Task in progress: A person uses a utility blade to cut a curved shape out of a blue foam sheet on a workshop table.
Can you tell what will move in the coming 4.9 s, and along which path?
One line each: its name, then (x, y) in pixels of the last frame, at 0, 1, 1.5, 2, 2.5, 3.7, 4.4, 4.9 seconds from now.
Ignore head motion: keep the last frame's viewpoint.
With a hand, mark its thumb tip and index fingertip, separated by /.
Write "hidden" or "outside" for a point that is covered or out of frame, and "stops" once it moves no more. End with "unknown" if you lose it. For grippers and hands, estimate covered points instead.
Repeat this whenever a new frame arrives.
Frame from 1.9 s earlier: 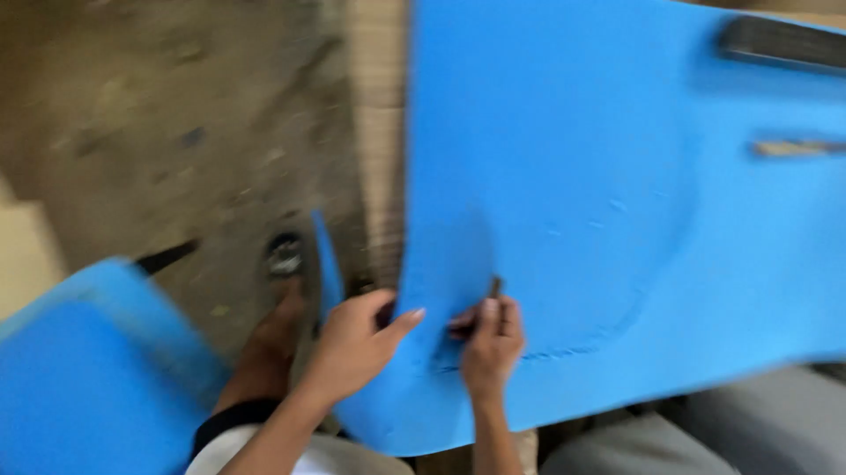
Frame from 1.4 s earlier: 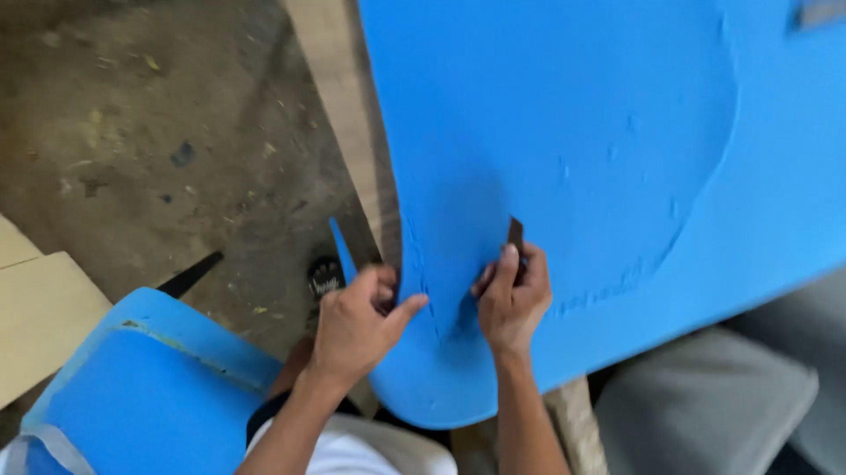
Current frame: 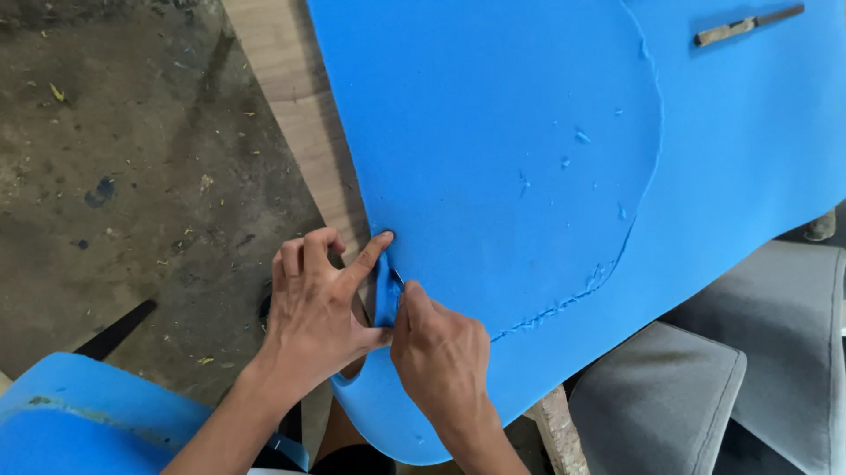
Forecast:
utility blade: (399, 280) (400, 291) (413, 340) (425, 384) (393, 267) (377, 252) (392, 284) (413, 342)
left hand: (400, 317)/(387, 232) (400, 330)/(383, 232) (398, 350)/(379, 229) (397, 348)/(378, 230) (414, 352)/(365, 215) (401, 337)/(362, 200) (403, 342)/(359, 202) (404, 350)/(363, 197)
right hand: (402, 302)/(402, 295) (401, 319)/(403, 295) (416, 366)/(421, 340) (431, 411)/(432, 383) (395, 289)/(390, 281) (383, 275)/(387, 289) (394, 304)/(412, 341) (418, 369)/(419, 339)

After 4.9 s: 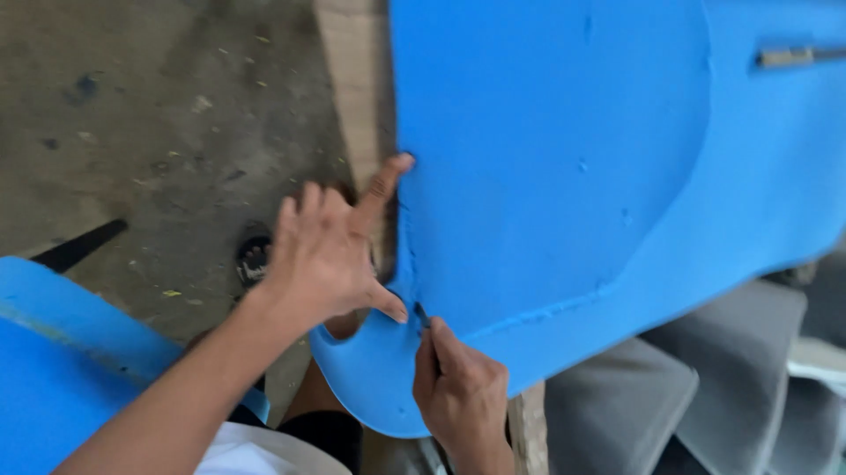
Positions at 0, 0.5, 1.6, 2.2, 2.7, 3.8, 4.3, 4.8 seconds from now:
utility blade: (423, 315) (557, 273) (597, 222) (580, 215) (576, 215) (548, 221) hidden hidden
large blue foam sheet: (687, 92) (687, 92) (699, 226) (682, 199) (659, 137) (637, 144) stops
left hand: (413, 322)/(404, 150) (425, 312)/(371, 228) (387, 340)/(397, 348) (429, 381)/(418, 365) (417, 244)/(418, 279) (324, 106)/(343, 134) outside outside
right hand: (424, 344)/(430, 314) (573, 278)/(547, 321) (595, 242)/(560, 243) (580, 232)/(546, 241) (574, 233)/(542, 242) (552, 233)/(511, 244) unknown

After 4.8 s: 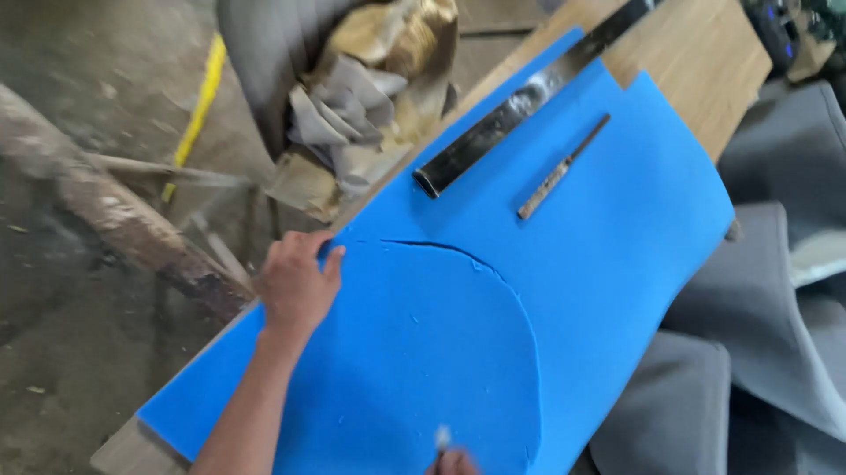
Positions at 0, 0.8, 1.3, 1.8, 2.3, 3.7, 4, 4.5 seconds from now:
utility blade: hidden (535, 275) (377, 223) (369, 232) (350, 233) (390, 238) (413, 232) (340, 241)
left hand: (337, 251)/(327, 238) (337, 235)/(328, 222) (366, 263)/(334, 232) (361, 256)/(330, 236) (330, 243)/(326, 243) stops

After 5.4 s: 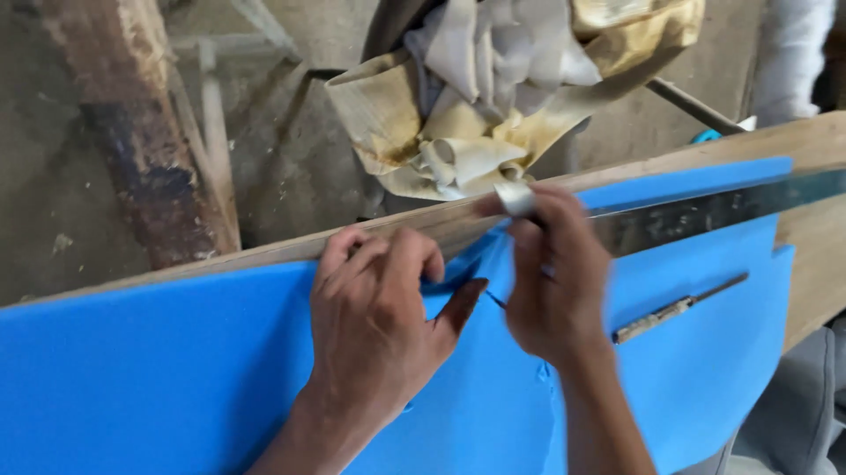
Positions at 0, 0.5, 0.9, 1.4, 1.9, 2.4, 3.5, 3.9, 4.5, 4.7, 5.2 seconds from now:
utility blade: (516, 201) (502, 167) (450, 266) (433, 255) (446, 261) (480, 285) (418, 251) (421, 250) (465, 277) (443, 258) (499, 298)
left hand: (488, 271)/(430, 270) (463, 292)/(427, 289) (394, 257)/(396, 232) (384, 256)/(414, 226) (383, 254)/(420, 226) (365, 248)/(369, 180) (389, 272)/(411, 229) (383, 269)/(411, 225) (375, 253)/(413, 225) (377, 261)/(415, 223) (372, 289)/(418, 222)
right hand: (530, 224)/(507, 211) (507, 195)/(493, 201) (476, 277)/(470, 275) (447, 277)/(447, 262) (473, 278)/(465, 271) (495, 308)/(493, 284) (424, 263)/(435, 260) (431, 264)/(437, 259) (487, 290)/(477, 276) (464, 267)/(459, 268) (510, 295)/(511, 293)

